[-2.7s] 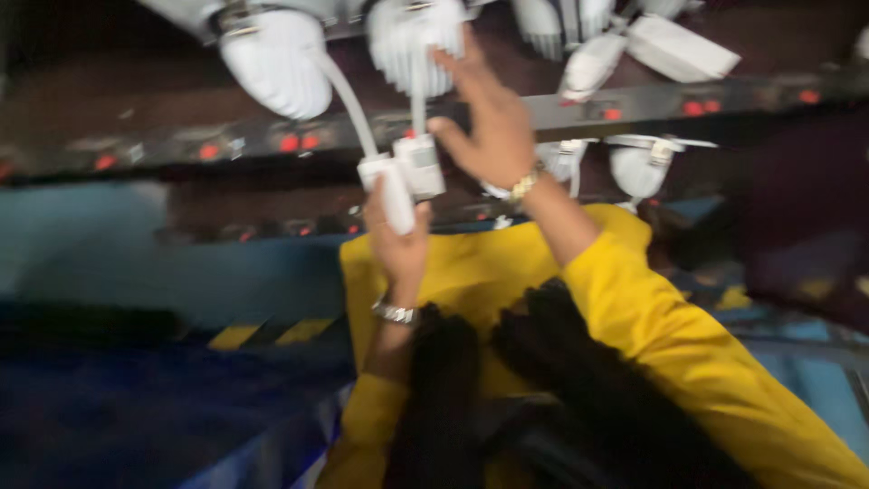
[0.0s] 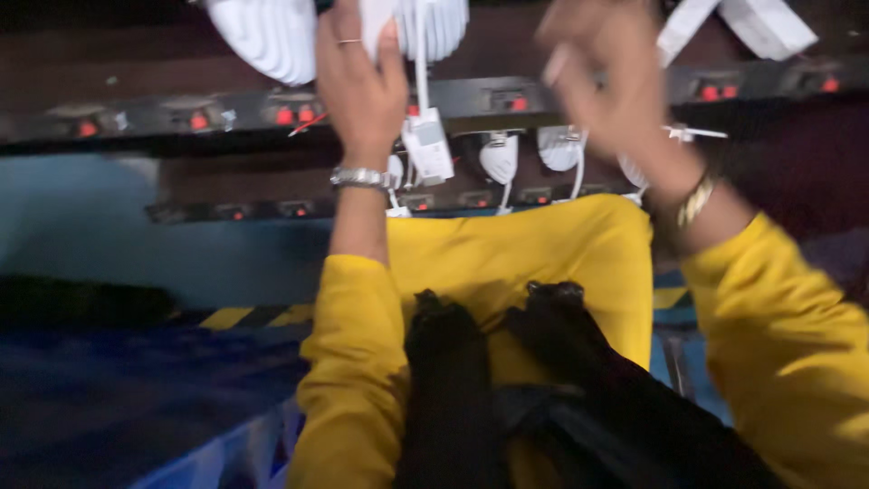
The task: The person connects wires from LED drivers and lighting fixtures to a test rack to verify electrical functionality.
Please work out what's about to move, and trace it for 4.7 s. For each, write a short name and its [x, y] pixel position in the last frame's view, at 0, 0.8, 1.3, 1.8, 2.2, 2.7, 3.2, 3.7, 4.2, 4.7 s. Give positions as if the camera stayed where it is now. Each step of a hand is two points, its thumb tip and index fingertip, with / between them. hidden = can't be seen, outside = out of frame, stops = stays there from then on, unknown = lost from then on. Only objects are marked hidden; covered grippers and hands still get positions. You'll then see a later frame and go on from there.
white LED driver box: [377, 22] [382, 21] outside [477, 15] stops
white LED driver box: [428, 147] [464, 72] [526, 52] [573, 10] outside [637, 19] [629, 21] [625, 20] [607, 66] [590, 75]
left hand: [390, 28]/outside [413, 28]/outside [486, 29]/outside [470, 156]/[475, 144] [537, 140]/[538, 134] [527, 101]/[532, 125] [518, 99]/[524, 118] [518, 101]/[523, 126] [525, 99]/[533, 118] [521, 101]/[535, 114]

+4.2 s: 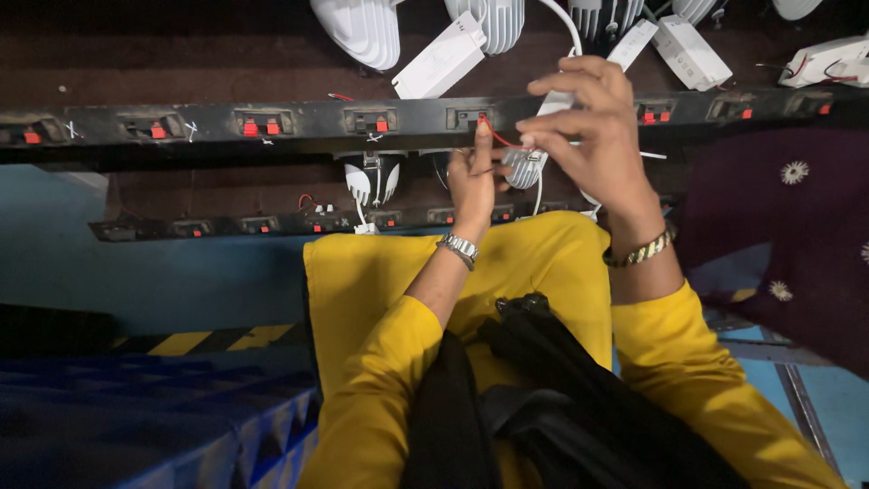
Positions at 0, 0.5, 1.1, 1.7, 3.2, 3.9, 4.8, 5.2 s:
white LED driver box: [557, 103] [542, 111] [577, 61] [538, 29] [540, 11] [534, 20] [525, 30] [524, 25]
left hand: [483, 128]/[491, 147] [479, 131]/[493, 144] [474, 127]/[490, 134] [422, 111]/[456, 92] [457, 96]/[467, 94] [462, 97]/[470, 94] [465, 94]/[470, 107] [466, 94]/[465, 104]
right hand: [518, 148]/[516, 130] [490, 194]/[480, 185] [518, 100]/[512, 102] [450, 94]/[464, 91] [477, 85]/[496, 84] [473, 85]/[482, 80] [520, 34]/[523, 36] [497, 85]/[499, 68]

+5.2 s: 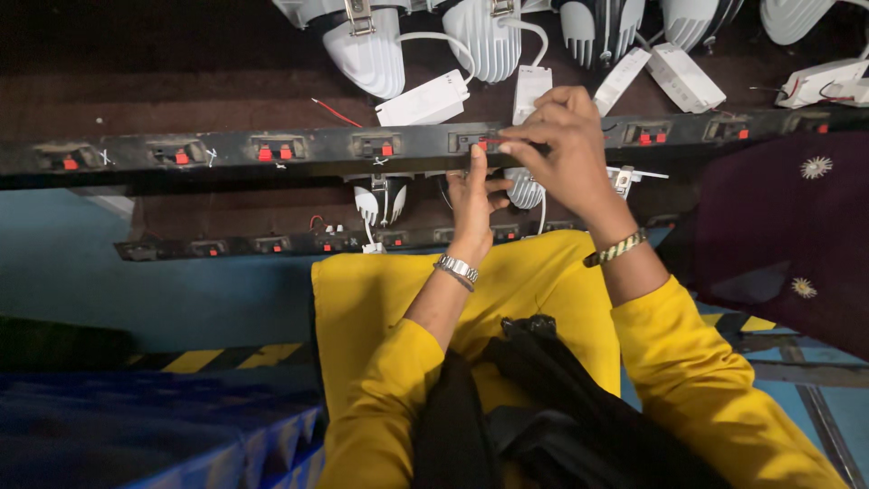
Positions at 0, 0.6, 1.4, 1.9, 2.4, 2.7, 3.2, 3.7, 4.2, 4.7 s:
white LED driver box: [531, 94] [562, 95] [585, 82] [582, 89] [582, 88] [583, 88] [581, 85] [562, 86] [558, 82] [567, 89]
left hand: [478, 149]/[477, 155] [478, 148]/[474, 153] [558, 140]/[541, 142] [555, 145]/[543, 146] [559, 146]/[544, 151] [555, 148]/[557, 161] [547, 150]/[564, 160] [545, 151]/[563, 164] [546, 151]/[559, 175] [545, 150]/[566, 170]
right hand: [507, 145]/[509, 130] [583, 85]/[587, 83] [582, 135]/[588, 131] [577, 143]/[583, 138] [584, 138]/[590, 131] [624, 120]/[621, 105] [575, 131]/[577, 128] [568, 135]/[576, 137] [565, 123]/[573, 126] [559, 142]/[572, 139]

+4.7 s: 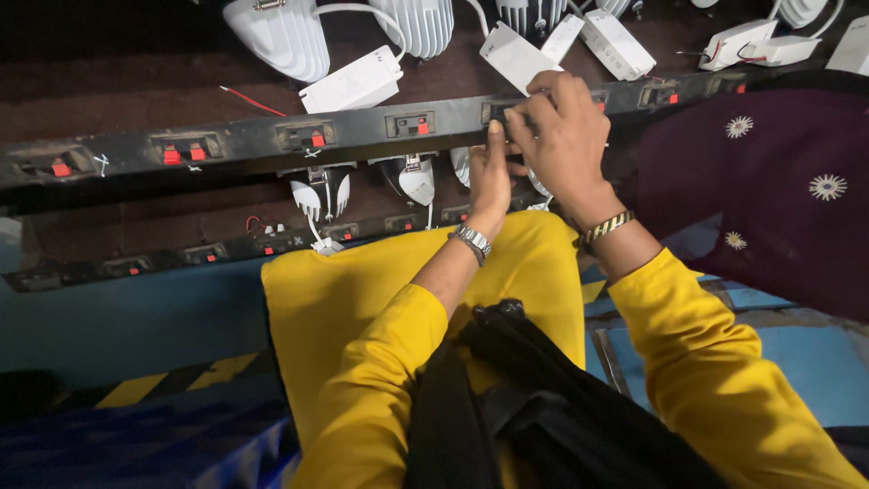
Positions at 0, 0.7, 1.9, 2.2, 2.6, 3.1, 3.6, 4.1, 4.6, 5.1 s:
white LED driver box: [350, 82] [350, 82] [392, 101] [443, 104] [493, 45] [525, 36] [506, 22] [535, 48] [498, 109] [497, 128]
white LED driver box: [520, 58] [522, 62] hidden hidden [547, 104] stops
left hand: [495, 123]/[517, 143] [501, 139]/[509, 150] [432, 233]/[446, 226] [444, 236]/[457, 226] [466, 248]/[476, 236] [469, 258]/[478, 245] [470, 271]/[474, 256] [480, 282]/[481, 267] [487, 245]/[495, 238] [455, 193]/[480, 206]
right hand: [510, 116]/[524, 112] [462, 102]/[458, 93] [433, 104]/[380, 85] [474, 110]/[441, 107] [461, 123]/[416, 115] [569, 106]/[536, 98] [571, 72]/[528, 75] [594, 79]/[582, 73] [501, 168]/[499, 162] [483, 195]/[489, 192]

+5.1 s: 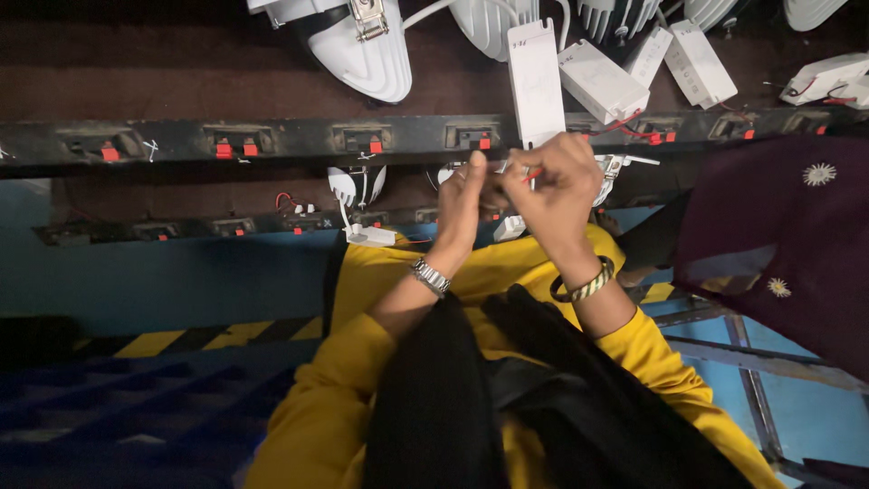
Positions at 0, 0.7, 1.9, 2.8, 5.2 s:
white LED driver box: [536, 83] [518, 82] [525, 92] [516, 106] [325, 95]
white finned LED downlight: [363, 52] [363, 52] [363, 52] [363, 52] [146, 34]
left hand: [475, 156]/[500, 172] [464, 154]/[479, 190] [487, 161]/[493, 175] [481, 164]/[493, 183] outside
right hand: [508, 162]/[515, 158] [476, 159]/[489, 166] [502, 165]/[513, 166] [489, 164]/[503, 175] [594, 187]/[613, 140]

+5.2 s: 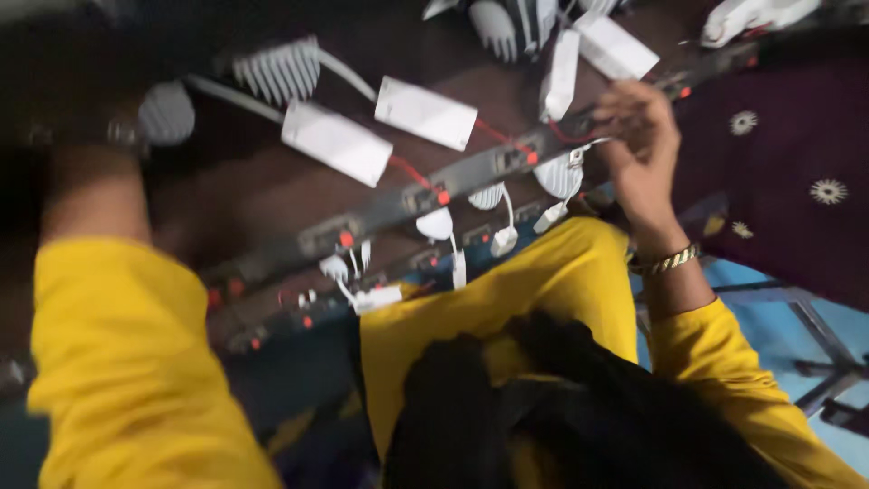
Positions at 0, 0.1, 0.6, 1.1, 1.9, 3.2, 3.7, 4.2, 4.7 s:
slim white LED driver box: [559, 75] [559, 75] [607, 22] outside outside outside stops
white LED driver box: [615, 48] [615, 48] [615, 48] [615, 48] hidden [616, 27] [648, 11] outside outside
white finned LED downlight: [164, 113] [158, 104] [122, 58] stops
left hand: [188, 5]/[165, 1] outside outside [677, 47]/[686, 32] outside [631, 28]/outside [627, 162]/[626, 160] [651, 152]/[652, 138] [645, 133]/[629, 127]
right hand: [603, 143]/[611, 94] [591, 158]/[594, 116] [678, 12]/[651, 20] outside [739, 17]/[727, 19] [662, 59]/[669, 54] [683, 75]/[700, 74] [746, 13]/[751, 15] [717, 47]/[733, 30]

